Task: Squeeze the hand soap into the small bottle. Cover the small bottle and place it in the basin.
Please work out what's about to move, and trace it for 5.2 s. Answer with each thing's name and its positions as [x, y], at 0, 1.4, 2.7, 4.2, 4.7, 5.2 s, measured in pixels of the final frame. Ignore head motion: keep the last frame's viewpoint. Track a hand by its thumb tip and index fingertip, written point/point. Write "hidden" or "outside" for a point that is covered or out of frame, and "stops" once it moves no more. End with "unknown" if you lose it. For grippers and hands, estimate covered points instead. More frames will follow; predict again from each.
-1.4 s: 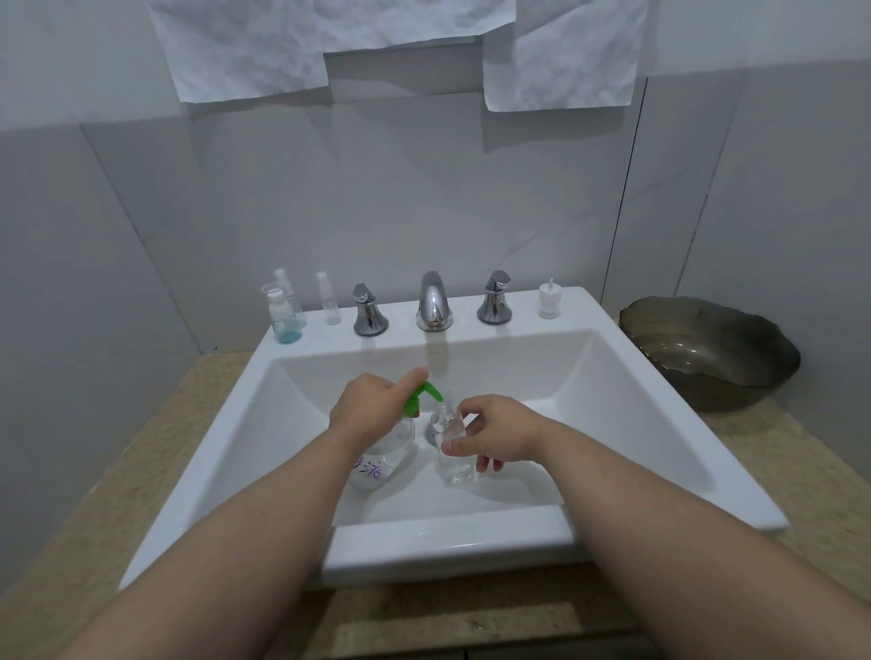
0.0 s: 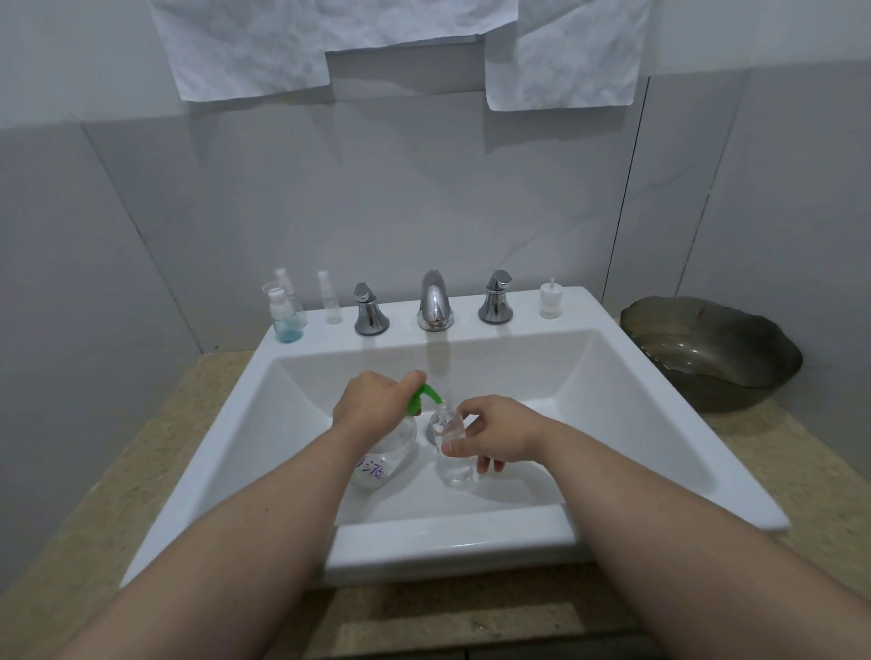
hand soap bottle with green pump: [388, 450] [390, 449] [389, 450] [384, 428] [392, 411] [392, 411]
small clear bottle: [453, 449] [452, 447] [452, 448] [473, 393] [514, 370] [538, 387]
left hand: [418, 372]/[415, 410] [418, 367]/[410, 411] [418, 366]/[411, 411] [401, 410]/[382, 385] [417, 312]/[380, 263] [563, 296]/[570, 256]
right hand: [442, 447]/[449, 431] [442, 445]/[447, 430] [443, 447]/[447, 432] [461, 402]/[478, 390] [503, 371]/[522, 370] [528, 388]/[552, 389]

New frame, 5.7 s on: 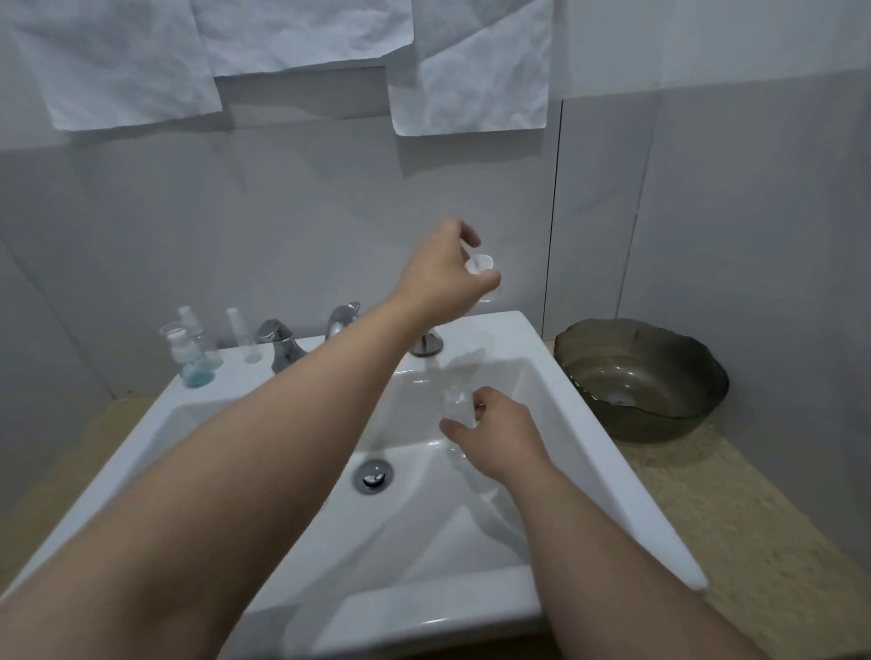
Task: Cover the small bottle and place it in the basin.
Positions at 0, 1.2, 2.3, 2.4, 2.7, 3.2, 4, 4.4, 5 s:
small clear bottle: [459, 418] [419, 458] [418, 473] [418, 472] [419, 474] [421, 477] stops
white pump cap of the clear bottle: [480, 271] [387, 421] [393, 419] [393, 418] [391, 419] [392, 425] [389, 422] [387, 421] [384, 431]
left hand: [493, 270]/[475, 245] [412, 424]/[402, 407] [396, 437]/[411, 377] [409, 428]/[403, 381] [410, 440]/[400, 378] [403, 444]/[397, 382] [403, 440]/[393, 395] [409, 430]/[389, 400] [396, 451]/[394, 414]
right hand: [445, 416]/[469, 405] [410, 476]/[418, 448] [404, 480]/[416, 455] [401, 478]/[413, 451] [403, 478]/[415, 454] [406, 482]/[418, 460] [403, 482]/[416, 463] [403, 479]/[419, 460] [396, 488]/[414, 473]

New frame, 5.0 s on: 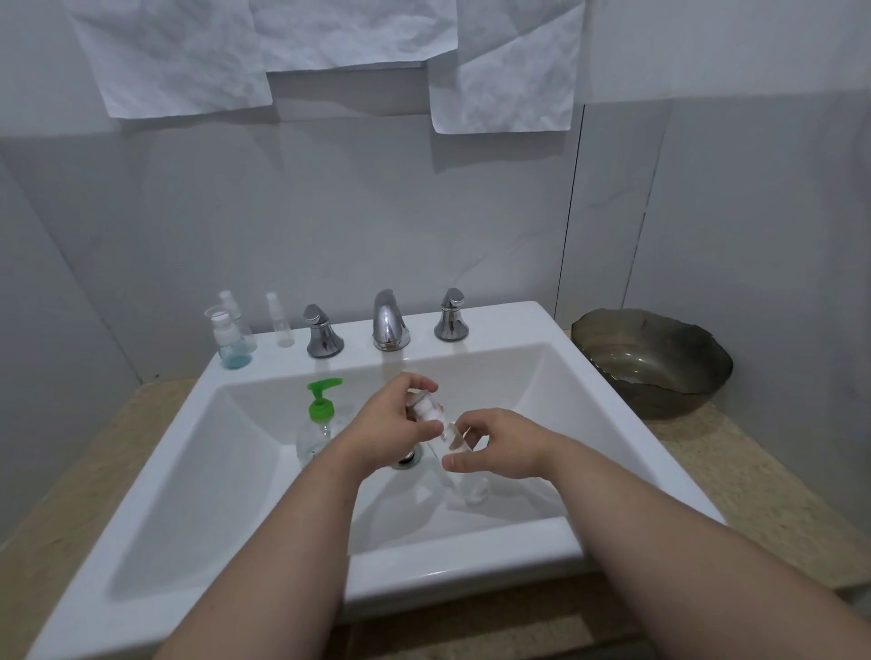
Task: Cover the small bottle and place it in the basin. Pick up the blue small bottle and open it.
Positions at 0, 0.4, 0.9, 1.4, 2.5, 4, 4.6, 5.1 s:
small clear bottle: [457, 452] [463, 430] [470, 433] [482, 416] hidden [671, 362] stops
white pump cap of the clear bottle: [426, 407] [418, 417] [437, 414] [445, 394] [688, 311] [686, 325] stops
small blue bottle: [234, 354] [234, 354] [234, 354] [234, 354] [234, 354] [232, 351] [259, 354] [425, 446]
white pump cap of the blue bottle: [223, 325] [223, 325] [223, 325] [223, 325] [223, 325] [222, 324] [257, 310] [467, 442]
left hand: [440, 423]/[438, 390] [436, 399]/[420, 411] [454, 415]/[450, 409] [421, 356]/[423, 373] [461, 393]/[453, 418] [252, 339]/[207, 337] [281, 327]/[268, 334] [455, 465]/[414, 435]
right hand: [441, 457]/[453, 445] [440, 441]/[455, 423] [471, 471]/[465, 454] [446, 425]/[476, 422] [662, 334]/[697, 320] [477, 408]/[459, 419] [473, 403]/[458, 417] [477, 382]/[466, 433]

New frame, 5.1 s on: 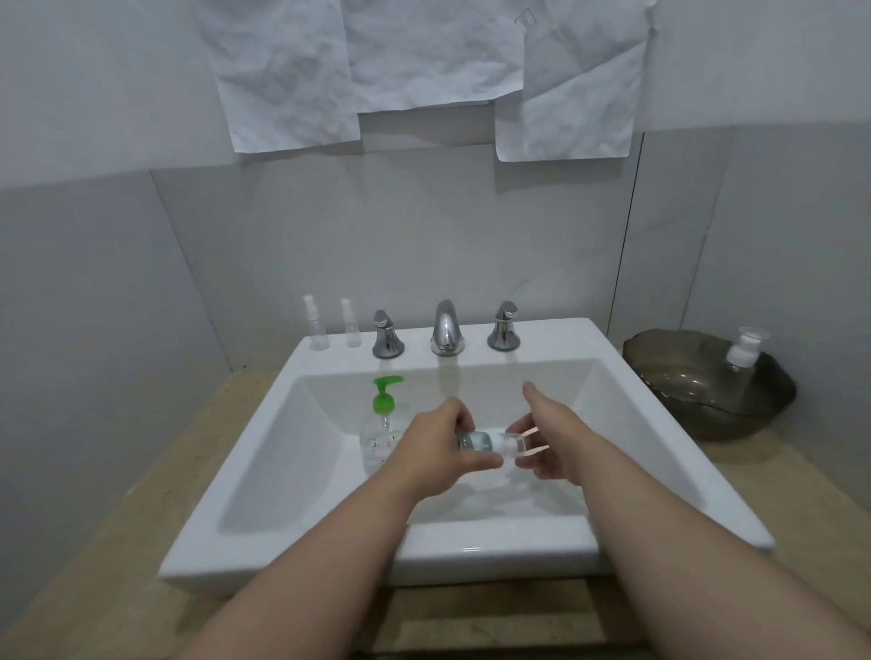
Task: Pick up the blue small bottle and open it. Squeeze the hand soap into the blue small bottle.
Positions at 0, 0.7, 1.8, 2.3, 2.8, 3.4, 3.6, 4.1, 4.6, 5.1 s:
hand soap bottle with green pump: [382, 438] [382, 438] [382, 438] [382, 438] [382, 438] [382, 438] [381, 434] [386, 429] [444, 468] [522, 467]
small blue bottle: [475, 442] [464, 430] [462, 422] [458, 429] [462, 411] [326, 395] [331, 390] [319, 375] [345, 387] [413, 413]
white pump cap of the blue bottle: [514, 444] [498, 431] [525, 419] [557, 339] [542, 328] stops
left hand: [502, 461]/[465, 431] [469, 444]/[456, 422] [464, 430]/[450, 415] [469, 447]/[449, 418] [469, 429]/[456, 402] [344, 397]/[315, 392] [351, 393]/[323, 388] [336, 378]/[306, 372] [360, 392]/[334, 383] [420, 439]/[404, 419]
right hand: [527, 389]/[513, 435] [492, 432]/[483, 417] [506, 406]/[512, 411] [539, 330]/[563, 334] [542, 320]/[563, 330] [351, 450]/[409, 406] [352, 450]/[397, 402] [347, 429]/[398, 393] [405, 457]/[439, 419] [503, 466]/[501, 439]

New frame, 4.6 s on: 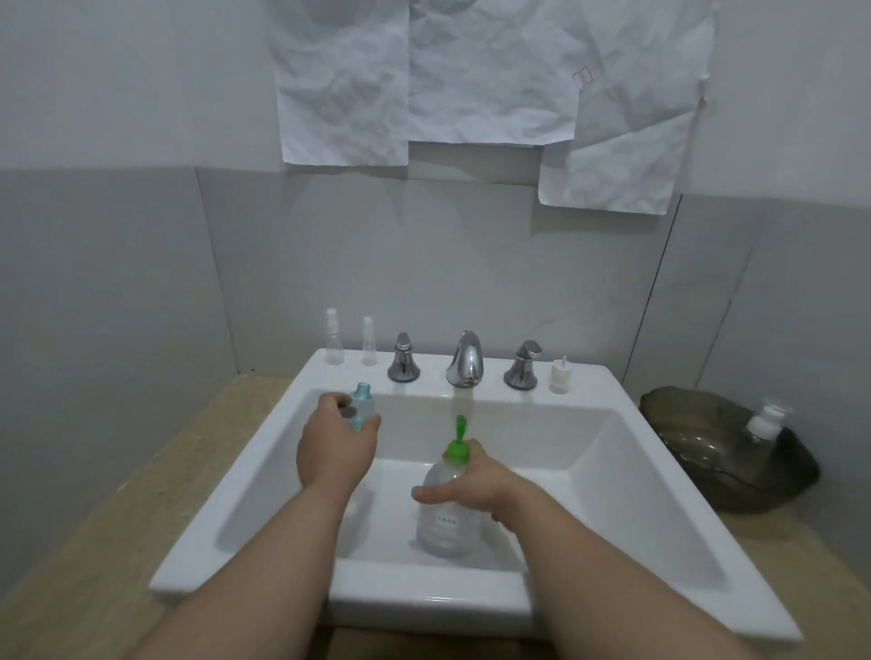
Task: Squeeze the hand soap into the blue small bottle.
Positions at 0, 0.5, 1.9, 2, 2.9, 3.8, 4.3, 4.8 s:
hand soap bottle with green pump: [450, 505] [537, 517] [518, 509] [520, 510] [516, 509] [530, 512] [544, 517] [539, 513]
small blue bottle: [359, 407] [425, 443] [470, 443] [473, 444] [474, 443] [476, 451] [481, 466] [472, 469]
left hand: [374, 414]/[349, 402] [429, 471]/[415, 447] [464, 472]/[468, 439] [465, 471]/[471, 440] [467, 472]/[474, 440] [472, 480]/[480, 446] [481, 498]/[486, 467] [468, 496]/[478, 466]
right hand: [414, 489]/[449, 453] [517, 513]/[514, 483] [499, 415]/[493, 469] [503, 416]/[493, 467] [495, 407]/[495, 466] [501, 415]/[502, 461] [496, 418]/[509, 473] [494, 433]/[507, 464]

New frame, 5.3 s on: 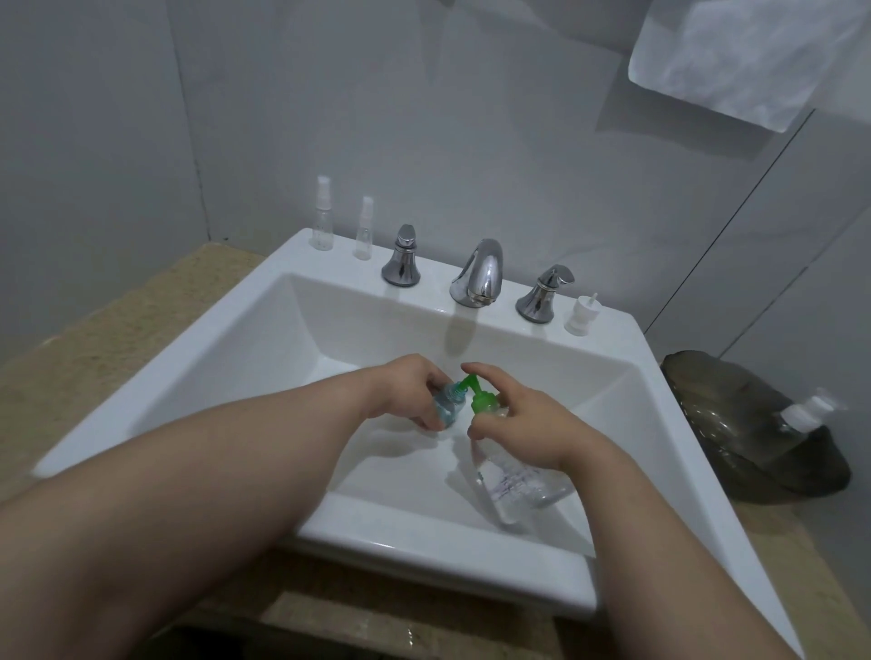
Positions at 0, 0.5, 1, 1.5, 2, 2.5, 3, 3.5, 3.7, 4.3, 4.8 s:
small blue bottle: [449, 403] [449, 403] [448, 406] [458, 397] [468, 390] [466, 400] [460, 394] stops
left hand: [434, 429]/[454, 402] [435, 433]/[458, 405] [435, 435]/[456, 408] [446, 426]/[469, 403] [463, 418]/[477, 390] [458, 424]/[476, 398] [452, 422]/[467, 390] [447, 432]/[456, 405] [448, 434]/[457, 408] [445, 433]/[456, 406] [447, 431]/[456, 396]
right hand: [470, 421]/[458, 360] [467, 419]/[457, 377] [472, 419]/[456, 368] [496, 338]/[490, 405] [498, 351]/[490, 391] [502, 365]/[496, 410] [490, 358]/[485, 407] [491, 358]/[490, 399] [486, 359]/[483, 397] stops

